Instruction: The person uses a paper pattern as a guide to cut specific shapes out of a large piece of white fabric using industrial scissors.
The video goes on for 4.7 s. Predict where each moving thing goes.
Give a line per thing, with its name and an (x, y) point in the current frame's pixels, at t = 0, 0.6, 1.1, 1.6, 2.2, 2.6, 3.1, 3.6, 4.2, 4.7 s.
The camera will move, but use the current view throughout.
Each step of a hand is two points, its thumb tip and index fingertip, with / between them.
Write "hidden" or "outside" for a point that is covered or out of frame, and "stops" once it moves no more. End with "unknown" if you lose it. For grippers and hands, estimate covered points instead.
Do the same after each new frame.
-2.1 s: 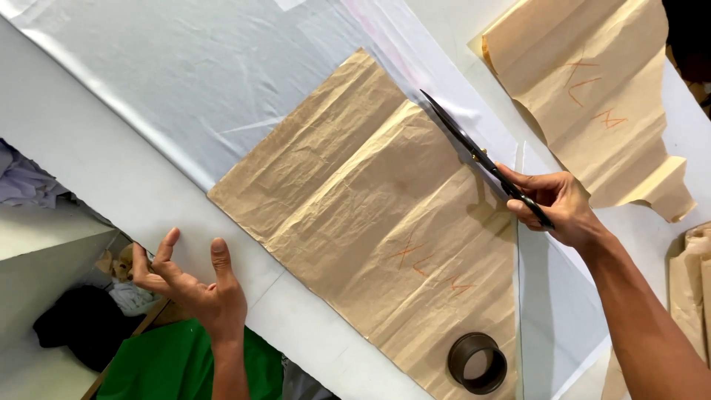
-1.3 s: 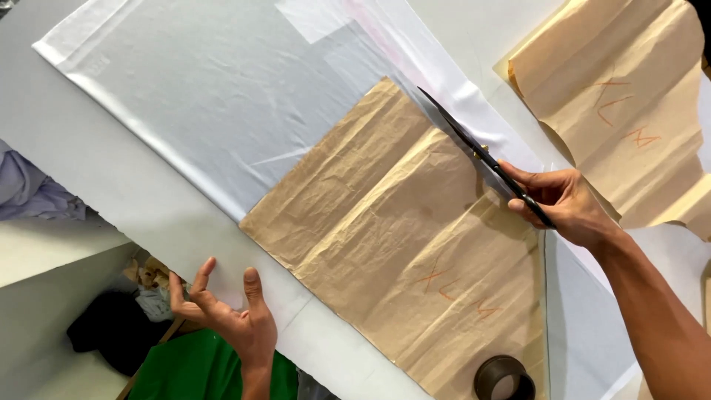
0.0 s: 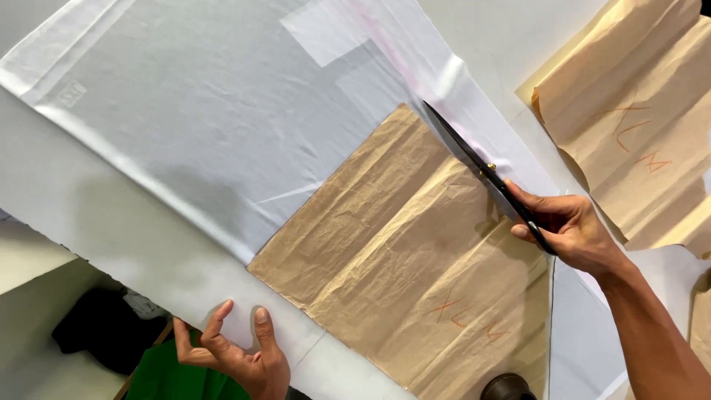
black tailor's scissors: (489, 173) (476, 157) (461, 141) (448, 122) (435, 99) (429, 86) (410, 68) (389, 42) (369, 8) outside
left hand: (259, 310)/(232, 305) (259, 307)/(238, 307) (245, 321)/(239, 309) (248, 323)/(242, 312) (264, 325)/(252, 319) (227, 332)/(237, 319) (126, 252)/(110, 244) (137, 249)/(116, 245) (141, 248)/(120, 246) (142, 248)/(123, 247)
right hand: (514, 231)/(508, 185) (501, 215)/(494, 171) (484, 197)/(479, 153) (471, 180)/(468, 137) (466, 154)/(449, 111) (462, 141)/(444, 98) (436, 124)/(424, 78) (412, 101)/(406, 58) (400, 67)/(388, 25) (388, 51)/(376, 11)

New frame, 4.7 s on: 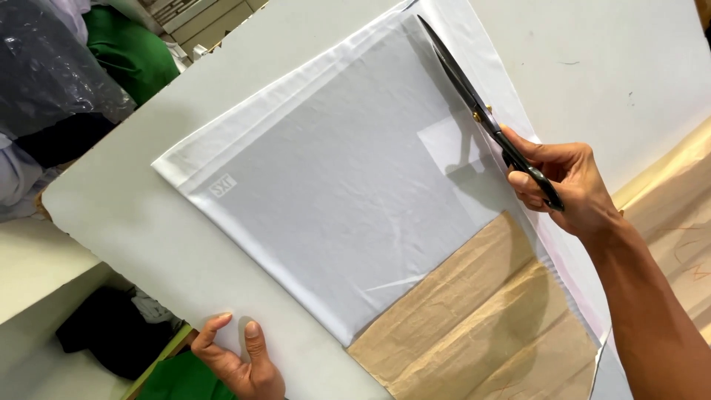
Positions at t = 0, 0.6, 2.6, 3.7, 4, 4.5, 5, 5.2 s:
black tailor's scissors: (488, 120) (481, 105) (223, 314) (94, 315) (86, 293) (117, 279) (140, 265) (146, 261)
right hand: (511, 180)/(498, 134) (506, 165)/(491, 121) (172, 378)/(227, 314) outside/(84, 341) outside/(88, 301) (3, 326)/(110, 300) (39, 316)/(133, 278) (40, 311)/(134, 280)

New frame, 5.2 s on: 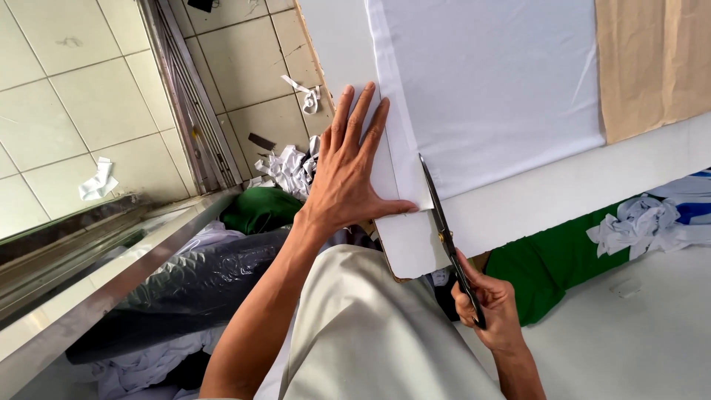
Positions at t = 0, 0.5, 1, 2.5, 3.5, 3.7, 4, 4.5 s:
black tailor's scissors: (448, 241) (442, 218) (438, 196) (428, 142) (412, 97) (415, 93) (407, 75) (405, 65)
right hand: (454, 299)/(458, 252) (451, 272)/(449, 229) (453, 249)/(444, 208) (444, 193)/(435, 158) (427, 151)/(424, 121) (436, 140)/(424, 117) (424, 128)/(420, 98) (420, 114)/(416, 87)

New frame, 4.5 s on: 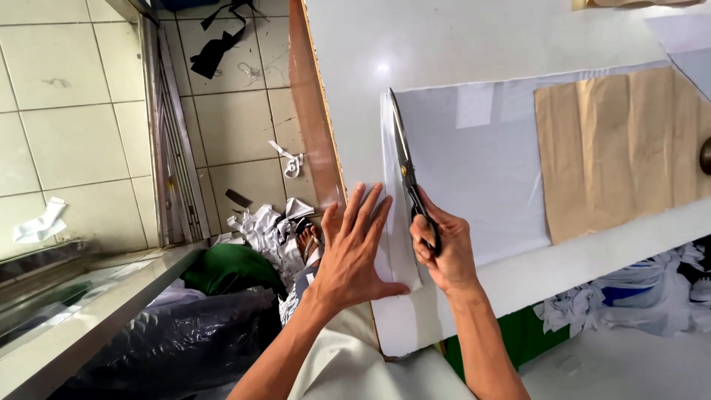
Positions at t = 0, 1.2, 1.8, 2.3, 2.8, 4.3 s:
black tailor's scissors: (408, 174) (515, 302) (525, 290) (524, 287) (564, 309) outside
left hand: (405, 295)/(390, 199) (397, 102)/(386, 101) (405, 102)/(407, 103) (402, 105)/(407, 111) (393, 83)/(391, 72) outside
right hand: (419, 214)/(414, 190) (485, 332)/(495, 304) (512, 320)/(509, 294) (522, 326)/(508, 290) (564, 358)/(532, 300) (658, 393)/(656, 393)

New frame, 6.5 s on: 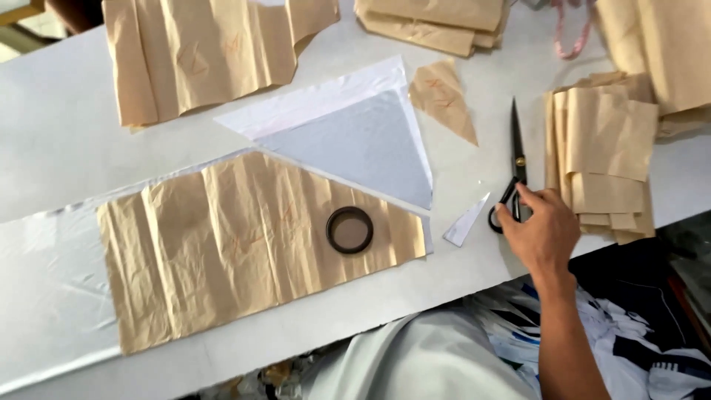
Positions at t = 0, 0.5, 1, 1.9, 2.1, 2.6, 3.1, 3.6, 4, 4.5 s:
brown paper pattern marked XL M: (250, 247) (250, 247) (250, 247) (257, 242) (259, 241) (256, 241) (248, 251) (232, 245) (244, 73) (304, 2)
dark metal ring weight: (350, 230) (348, 239) (368, 222) (459, 162) stops
right hand: (496, 212)/(512, 187) (345, 259)/(358, 206) (355, 241)/(373, 201) (412, 234)/(436, 243) (411, 245)/(433, 254) (397, 246)/(414, 261) (383, 256)/(397, 265) (441, 174)/(451, 168) (459, 22)/(473, 31) outside

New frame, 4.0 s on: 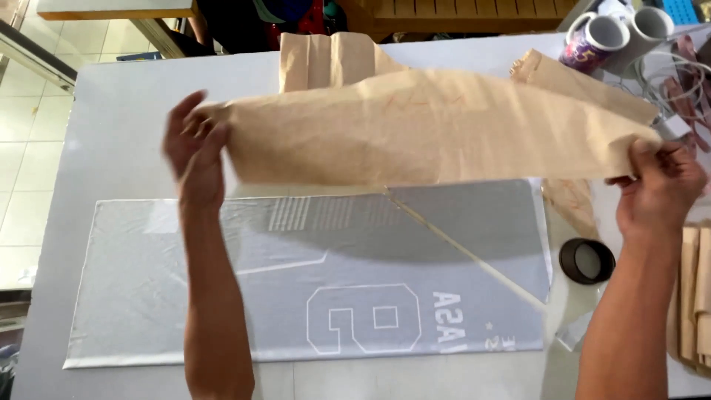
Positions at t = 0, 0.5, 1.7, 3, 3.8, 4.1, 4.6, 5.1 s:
brown paper pattern marked XL M: (422, 131) (466, 77) (443, 99) (450, 101) (455, 100) (451, 100) (441, 91) (349, 88)
brown paper pattern marked L M: (333, 60) (333, 60) (333, 60) (333, 60) (271, 100) (329, 146) stops
left hand: (229, 130)/(203, 98) (311, 93)/(307, 72) (303, 104)/(311, 100) (302, 100)/(306, 88) (239, 100)/(234, 98) (286, 93)/(276, 110) (279, 104)/(282, 109) (227, 117)/(226, 121)
right hand: (638, 143)/(648, 155) (655, 96)/(661, 83) (616, 83)/(621, 70) (618, 90)/(631, 89) (627, 79)/(635, 80) (618, 77)/(625, 81) (628, 69)/(641, 73) (470, 77)/(478, 80)

